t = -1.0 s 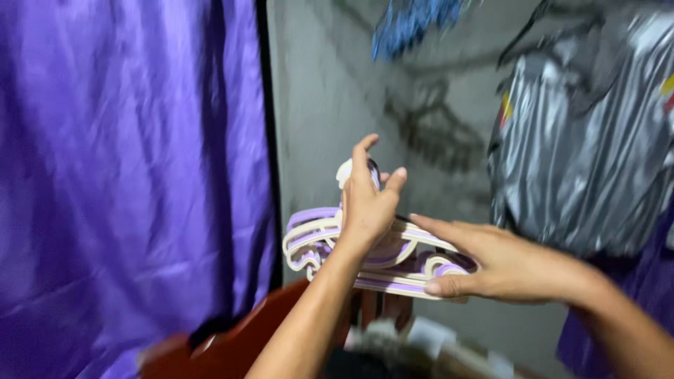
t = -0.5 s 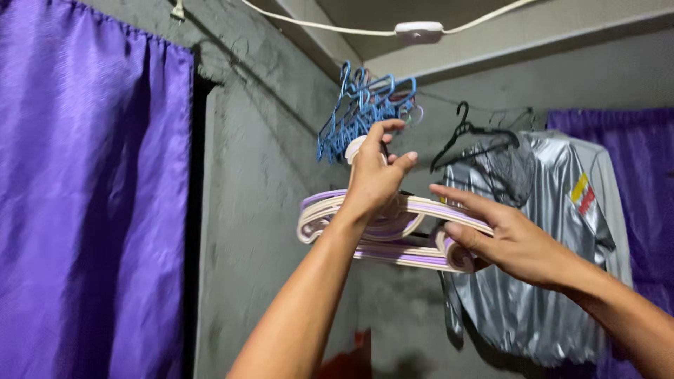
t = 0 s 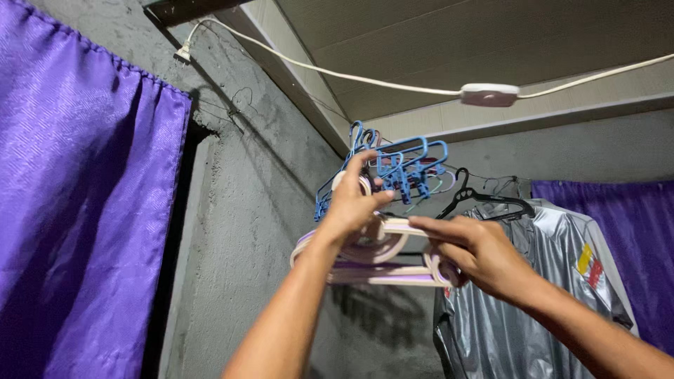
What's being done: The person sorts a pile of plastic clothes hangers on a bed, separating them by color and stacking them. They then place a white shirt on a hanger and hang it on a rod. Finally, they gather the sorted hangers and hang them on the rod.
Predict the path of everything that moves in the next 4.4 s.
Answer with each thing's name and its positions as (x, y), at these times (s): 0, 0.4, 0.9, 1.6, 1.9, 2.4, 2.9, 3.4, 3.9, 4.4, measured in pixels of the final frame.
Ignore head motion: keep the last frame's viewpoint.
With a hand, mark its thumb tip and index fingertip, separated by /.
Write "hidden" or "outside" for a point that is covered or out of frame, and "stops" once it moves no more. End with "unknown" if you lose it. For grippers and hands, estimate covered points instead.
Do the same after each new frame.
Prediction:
bunch of purple and cream hangers: (374, 251) (338, 230) (332, 241) (365, 196) (373, 166) (326, 180) (295, 153) (328, 144) (331, 158) (367, 140)
left hand: (389, 198)/(376, 159) (342, 177)/(346, 156) (338, 189)/(338, 172) (284, 212)/(272, 182) (246, 227)/(243, 196) (239, 239)/(237, 213) (241, 238)/(238, 214) (241, 228)/(241, 207) (261, 234)/(267, 211) (293, 229)/(300, 199)
right hand: (434, 244)/(411, 216) (382, 257)/(367, 205) (373, 258)/(362, 225) (403, 210)/(399, 185) (400, 180)/(401, 155) (371, 172)/(368, 156) (336, 156)/(336, 134) (347, 144)/(351, 125) (348, 161)/(358, 137) (383, 145)/(404, 116)

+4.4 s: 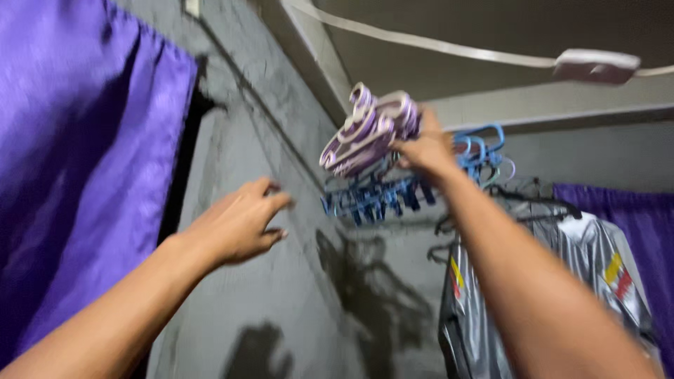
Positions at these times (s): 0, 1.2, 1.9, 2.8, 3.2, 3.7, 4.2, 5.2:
left hand: (282, 236)/(292, 201) outside/(571, 325) outside outside unknown

